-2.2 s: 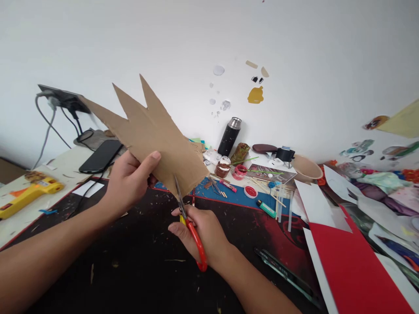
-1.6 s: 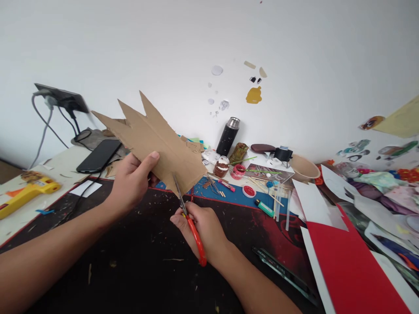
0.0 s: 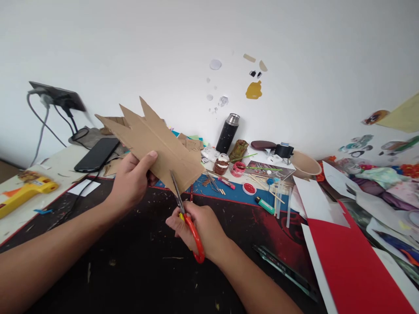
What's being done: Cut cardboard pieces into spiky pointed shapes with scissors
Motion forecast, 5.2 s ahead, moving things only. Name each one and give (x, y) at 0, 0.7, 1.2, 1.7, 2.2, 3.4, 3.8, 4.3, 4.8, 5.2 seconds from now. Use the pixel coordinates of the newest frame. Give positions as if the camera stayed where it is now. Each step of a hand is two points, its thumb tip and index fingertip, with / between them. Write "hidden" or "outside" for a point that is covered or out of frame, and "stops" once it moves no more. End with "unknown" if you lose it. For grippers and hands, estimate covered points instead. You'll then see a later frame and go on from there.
spiky brown cardboard piece: (155, 147) (157, 145) (158, 149) (158, 151) (158, 151) (152, 141) (152, 141) (151, 140) stops
right hand: (162, 221)/(173, 223) (153, 231)/(170, 219) (161, 219)/(174, 224) (167, 214)/(179, 226) (172, 213)/(180, 226) (157, 224)/(170, 213) (152, 230)/(169, 211) (153, 232)/(166, 211) (147, 247)/(163, 207) (155, 225)/(166, 212)

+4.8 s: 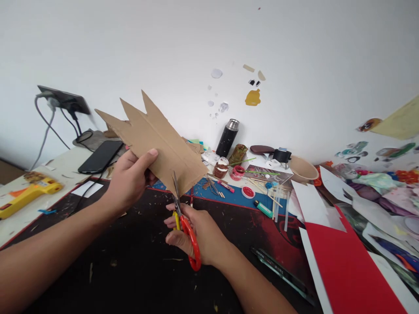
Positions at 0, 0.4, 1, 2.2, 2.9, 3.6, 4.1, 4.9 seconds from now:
spiky brown cardboard piece: (156, 145) (157, 142) (161, 146) (164, 152) (165, 155) (165, 154) (163, 151) (161, 149)
left hand: (162, 150)/(150, 163) (161, 151)/(151, 166) (166, 155)/(156, 169) (166, 157)/(157, 170) (167, 158)/(157, 170) (167, 158)/(158, 171) (167, 157)/(156, 170) (163, 154)/(153, 165)
right hand: (150, 247)/(164, 209) (157, 227)/(167, 214) (161, 225)/(170, 214) (174, 215)/(185, 226) (175, 215)/(185, 228) (174, 216)/(181, 228) (169, 217)/(173, 224) (151, 239)/(166, 212)

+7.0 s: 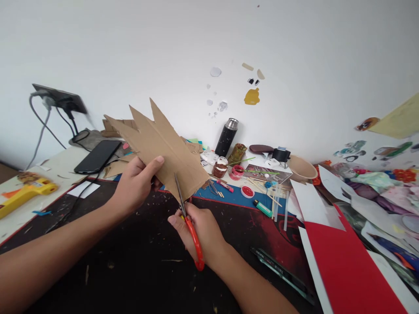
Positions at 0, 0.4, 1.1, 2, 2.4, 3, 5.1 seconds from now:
spiky brown cardboard piece: (162, 152) (162, 152) (163, 152) (160, 148) (156, 143) (162, 150) (165, 153)
right hand: (165, 218)/(176, 223) (172, 213)/(183, 225) (176, 212)/(182, 225) (155, 231)/(168, 216) (157, 225)/(169, 216) (158, 224)/(170, 216) (170, 215)/(174, 230)

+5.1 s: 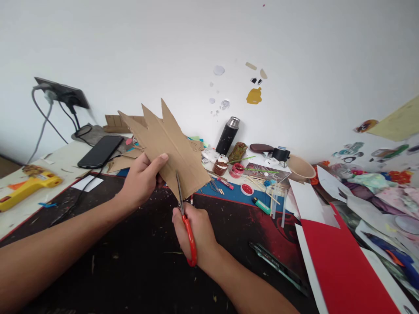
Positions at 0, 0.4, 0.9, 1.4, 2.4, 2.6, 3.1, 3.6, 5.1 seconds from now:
spiky brown cardboard piece: (169, 150) (167, 147) (165, 146) (165, 142) (163, 145) (163, 148) (164, 148) (164, 147) hidden
red and yellow scissors: (185, 217) (184, 214) (185, 213) (186, 217) (188, 215) (189, 215) (189, 215) (188, 215) (206, 202)
right hand: (172, 210)/(177, 224) (161, 216)/(168, 215) (156, 224)/(166, 204) (158, 221)/(167, 207) (162, 216)/(173, 216) (164, 213)/(178, 220) (169, 212)/(180, 220) (174, 210)/(187, 222) (199, 184)/(190, 193)

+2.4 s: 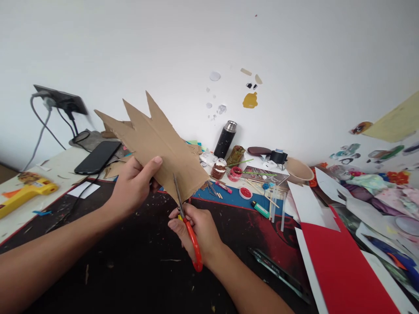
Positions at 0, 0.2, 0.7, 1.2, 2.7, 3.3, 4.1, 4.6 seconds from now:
spiky brown cardboard piece: (159, 150) (159, 153) (160, 153) (160, 152) hidden (186, 170) (192, 167) (184, 172)
red and yellow scissors: (185, 221) (186, 220) (186, 221) (185, 221) (203, 206) (212, 201) (214, 200) (210, 201)
right hand: (158, 222)/(169, 222) (160, 220)/(175, 226) (165, 218)/(177, 226) (171, 215)/(184, 228) (195, 188)/(187, 198) (203, 184)/(201, 196) (203, 183)/(203, 194) (197, 188)/(199, 198)

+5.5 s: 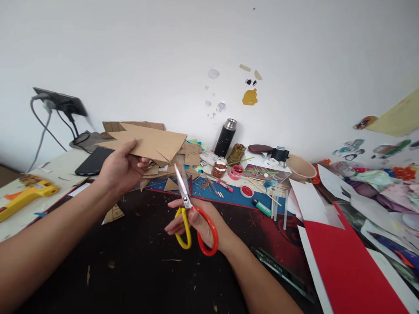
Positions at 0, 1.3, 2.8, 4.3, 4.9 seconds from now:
spiky brown cardboard piece: (147, 142) (159, 151) stops
left hand: (138, 143)/(141, 139) (160, 149)/(156, 149) (165, 155)/(161, 167) (166, 155)/(160, 166) (164, 153)/(159, 163)
right hand: (191, 209)/(168, 206) (174, 213)/(164, 214) (170, 210)/(170, 222) (168, 212)/(176, 223) (164, 220)/(169, 214)

